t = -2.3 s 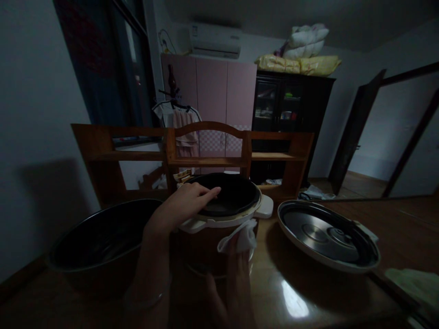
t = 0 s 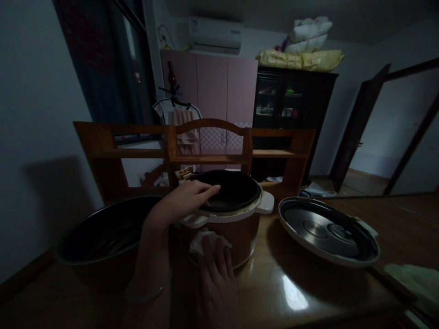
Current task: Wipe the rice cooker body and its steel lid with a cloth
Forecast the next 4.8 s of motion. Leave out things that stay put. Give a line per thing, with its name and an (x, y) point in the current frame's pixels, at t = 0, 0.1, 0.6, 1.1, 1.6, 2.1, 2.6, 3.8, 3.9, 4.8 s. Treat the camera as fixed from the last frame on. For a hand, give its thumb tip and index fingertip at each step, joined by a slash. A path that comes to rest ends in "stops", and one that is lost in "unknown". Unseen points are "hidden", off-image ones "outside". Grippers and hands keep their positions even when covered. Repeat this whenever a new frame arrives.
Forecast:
white cloth: (207, 244) (212, 246) (227, 228) (247, 236) (217, 245) (249, 241) (216, 244) (248, 245) (256, 241) (246, 241)
right hand: (209, 283)/(198, 250) (210, 286)/(207, 253) (212, 264)/(221, 232) (226, 264)/(242, 239) (211, 286)/(213, 251) (228, 267)/(249, 243) (210, 288)/(208, 252) (227, 272)/(246, 245) (231, 266)/(251, 242) (226, 267)/(246, 238)

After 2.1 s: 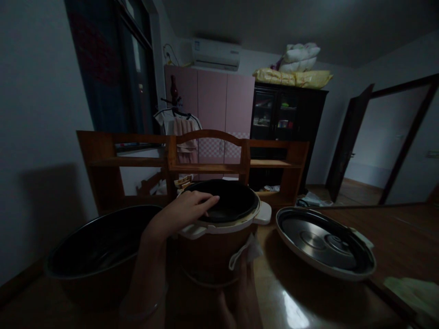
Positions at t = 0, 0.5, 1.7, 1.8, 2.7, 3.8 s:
white cloth: (247, 253) (214, 256) (247, 258) (254, 253) (244, 253) (244, 243)
right hand: (226, 281)/(247, 255) (207, 305)/(206, 265) (225, 287)/(244, 257) (229, 280)/(250, 254) (224, 281)/(244, 250) (227, 265)/(245, 237)

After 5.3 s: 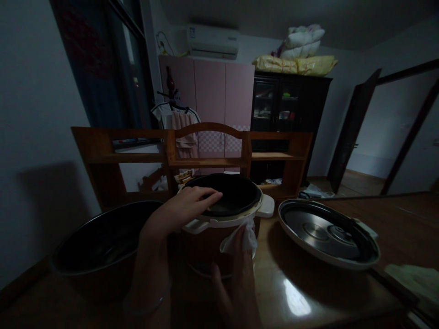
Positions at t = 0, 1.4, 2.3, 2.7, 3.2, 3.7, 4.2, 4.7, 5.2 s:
white cloth: (241, 238) (234, 251) stops
right hand: (222, 261)/(242, 231) (218, 281)/(234, 250) (223, 280)/(232, 253) (223, 279)/(231, 254) (222, 280)/(232, 254) (225, 279)/(232, 255) (224, 280)/(231, 256) (226, 276)/(230, 255) (223, 279)/(231, 255)

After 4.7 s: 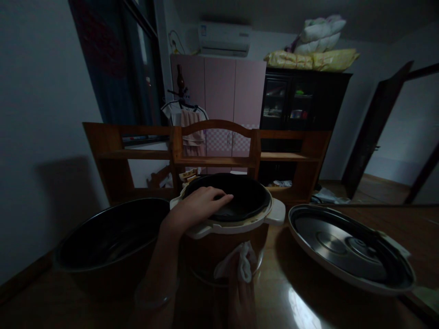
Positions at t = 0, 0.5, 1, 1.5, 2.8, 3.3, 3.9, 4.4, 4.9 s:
white cloth: (238, 261) (238, 262) (269, 247) (267, 246) hidden (257, 242) (266, 244) (259, 246) (263, 247)
right hand: (229, 286)/(234, 264) (225, 289)/(236, 265) (243, 267)/(267, 245) (247, 265)/(266, 241) unknown

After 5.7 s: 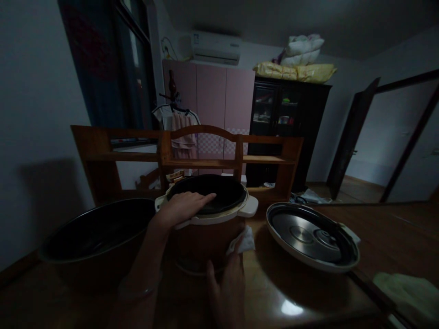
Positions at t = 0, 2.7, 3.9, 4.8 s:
white cloth: (241, 242) (239, 241) (229, 241) (230, 231)
left hand: (195, 204)/(213, 196) (209, 194)/(206, 198) stops
right hand: (214, 261)/(231, 242) (220, 261)/(236, 238) (209, 267)/(227, 239) (206, 263)/(226, 232)

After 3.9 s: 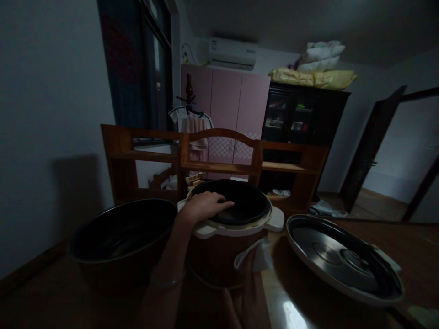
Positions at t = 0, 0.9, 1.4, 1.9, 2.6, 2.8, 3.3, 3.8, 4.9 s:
white cloth: (254, 257) (257, 246) (265, 265) (260, 245) (256, 269) (258, 257) (226, 250) (225, 266) (237, 252)
right hand: (232, 283)/(253, 254) (231, 279)/(254, 246) (242, 288)/(262, 261) (237, 273)/(258, 243) (230, 297)/(253, 269) (232, 285)/(255, 256) (209, 294)/(220, 252) (216, 301)/(220, 265) (217, 290)/(232, 254)

